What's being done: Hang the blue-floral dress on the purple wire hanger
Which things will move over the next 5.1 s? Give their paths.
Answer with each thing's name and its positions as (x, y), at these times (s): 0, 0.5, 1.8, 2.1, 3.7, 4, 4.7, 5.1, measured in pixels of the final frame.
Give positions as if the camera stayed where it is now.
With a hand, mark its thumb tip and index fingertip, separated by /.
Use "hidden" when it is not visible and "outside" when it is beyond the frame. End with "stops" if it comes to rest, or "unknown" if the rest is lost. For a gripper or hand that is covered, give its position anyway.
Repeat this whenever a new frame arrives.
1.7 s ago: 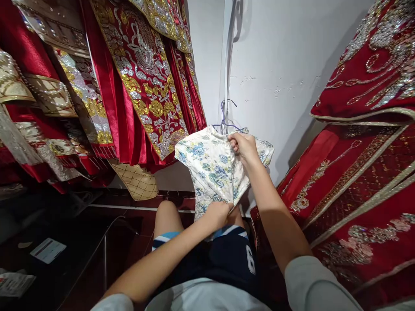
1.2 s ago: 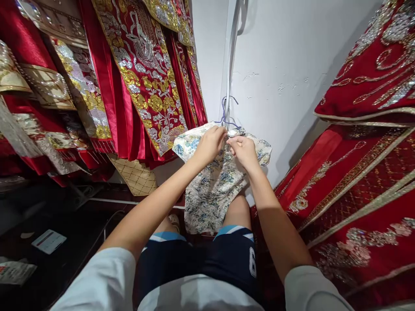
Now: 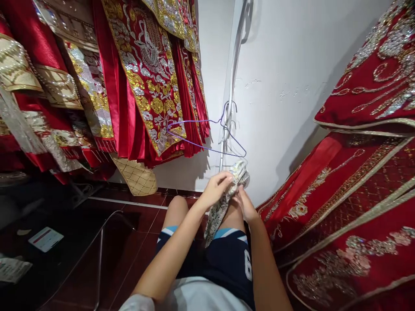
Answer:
blue-floral white dress: (224, 200) (232, 213) (211, 188) (214, 188) (220, 179) (218, 182) (215, 185) (214, 175)
purple wire hanger: (214, 136) (214, 136) (237, 139) (233, 135) (226, 123) (228, 125) (233, 129) (218, 129)
left hand: (232, 177)/(233, 181) (216, 213)/(209, 216) (209, 136)/(210, 142) (204, 135)/(203, 141) (191, 135)/(192, 138) unknown
right hand: (237, 186)/(228, 188) (236, 182)/(239, 180) (234, 159)/(237, 163) (252, 152)/(263, 138) (278, 128)/(270, 132) (237, 175)/(217, 175) (277, 160)/(273, 164) (269, 146)/(265, 151)

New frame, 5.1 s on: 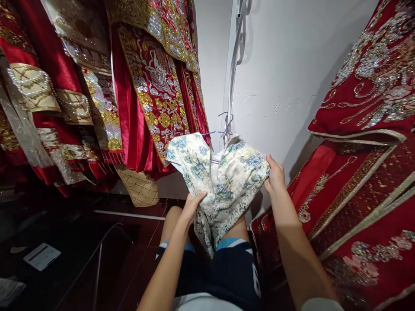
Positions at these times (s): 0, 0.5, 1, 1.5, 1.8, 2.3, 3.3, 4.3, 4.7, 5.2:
blue-floral white dress: (217, 183) (217, 182) (213, 183) (222, 179) (220, 182) (228, 191) (226, 186) (227, 210) (215, 202) (214, 196)
purple wire hanger: (222, 142) (230, 145) stops
left hand: (207, 192)/(204, 183) (219, 206)/(213, 198) (213, 205)/(196, 194) (218, 211)/(218, 211) (226, 222)/(231, 221) (226, 182)/(231, 176) (187, 176)/(186, 179) (220, 194)/(224, 184) (190, 194)/(188, 197) (187, 176)/(186, 181)
right hand: (268, 154)/(265, 159) (220, 202)/(221, 213) (227, 201)/(229, 211) (216, 207)/(214, 215) (231, 178)/(227, 183) (235, 152)/(232, 159) (235, 186)/(235, 194) (229, 188)/(223, 179) (245, 164)/(242, 161) (242, 164)/(243, 166)

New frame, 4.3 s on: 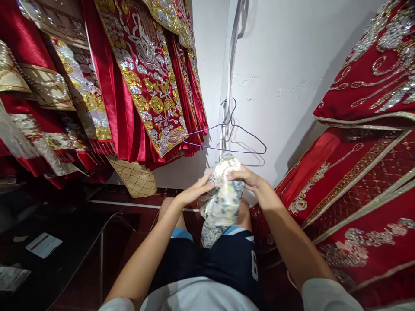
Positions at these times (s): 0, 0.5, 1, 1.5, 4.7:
blue-floral white dress: (224, 200) (213, 192) (211, 186) (214, 183) (211, 172)
purple wire hanger: (225, 138) (225, 138) (225, 138) (240, 137) (222, 133)
left hand: (217, 184)/(221, 174) (186, 184)/(185, 187) (183, 166)/(182, 172) (206, 135)/(210, 132) (195, 183)/(206, 182)
right hand: (226, 179)/(220, 169) (243, 154)/(241, 150) (240, 153)/(241, 155) (241, 154)/(243, 154) (226, 187)/(225, 190)

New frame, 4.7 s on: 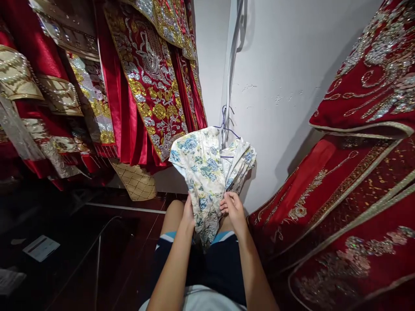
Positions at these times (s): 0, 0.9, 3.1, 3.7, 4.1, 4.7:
blue-floral white dress: (211, 177) (220, 175) (218, 222) (217, 210) (206, 196) (212, 188)
left hand: (194, 187)/(205, 187) (217, 198)/(218, 197) (227, 195)/(228, 200) (197, 204)/(186, 210) (184, 181)/(178, 186) (195, 146)/(192, 145)
right hand: (225, 193)/(224, 195) (217, 188)/(214, 192) unknown

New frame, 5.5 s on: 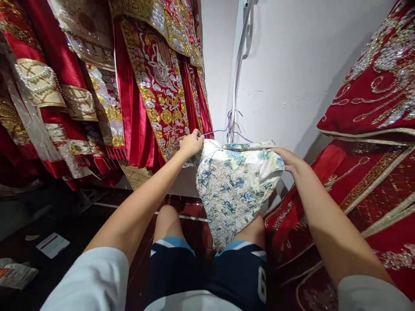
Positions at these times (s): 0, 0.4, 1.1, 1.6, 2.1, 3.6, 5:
blue-floral white dress: (232, 186) (225, 183) (227, 194) (227, 188) (227, 180) (222, 177) (213, 176)
purple wire hanger: (228, 138) (226, 138) (210, 149) (232, 143) (252, 136) (224, 142) (224, 142)
left hand: (203, 136)/(202, 138) (205, 139)/(202, 137) (194, 154)/(195, 157) unknown

